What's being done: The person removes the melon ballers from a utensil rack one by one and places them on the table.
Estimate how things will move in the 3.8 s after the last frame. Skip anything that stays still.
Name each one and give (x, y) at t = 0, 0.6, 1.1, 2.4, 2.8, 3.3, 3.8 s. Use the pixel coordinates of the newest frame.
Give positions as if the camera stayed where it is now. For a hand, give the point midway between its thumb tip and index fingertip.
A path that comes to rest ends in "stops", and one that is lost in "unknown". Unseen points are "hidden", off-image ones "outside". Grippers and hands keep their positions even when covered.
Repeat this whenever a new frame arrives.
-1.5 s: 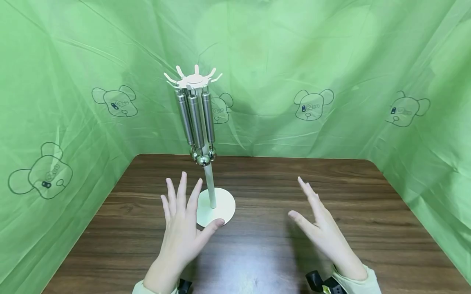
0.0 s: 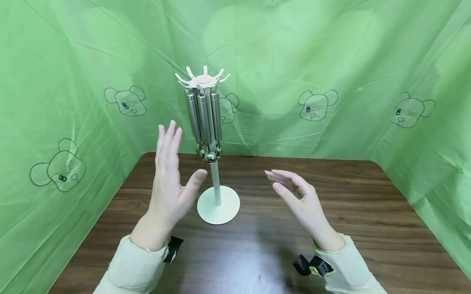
left hand: (188, 150) (184, 110) (189, 74) (200, 74) (202, 74) (202, 76) (201, 79)
right hand: (273, 179) (260, 174) (250, 167) (226, 132) (218, 129) (213, 128) (217, 127)

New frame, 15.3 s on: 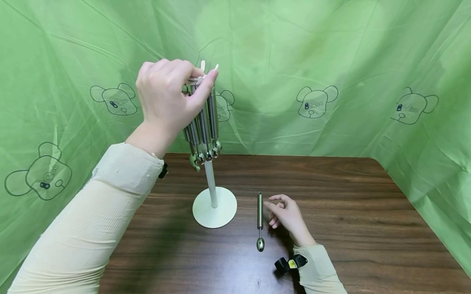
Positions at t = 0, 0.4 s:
left hand: (204, 73) (190, 75)

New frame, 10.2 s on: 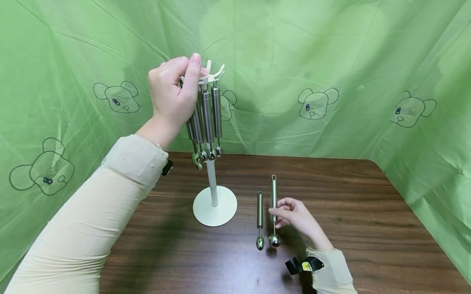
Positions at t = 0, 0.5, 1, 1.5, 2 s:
steel melon baller with round scoop: (274, 210) (271, 218) (272, 221) stops
right hand: (272, 213) (269, 220) stops

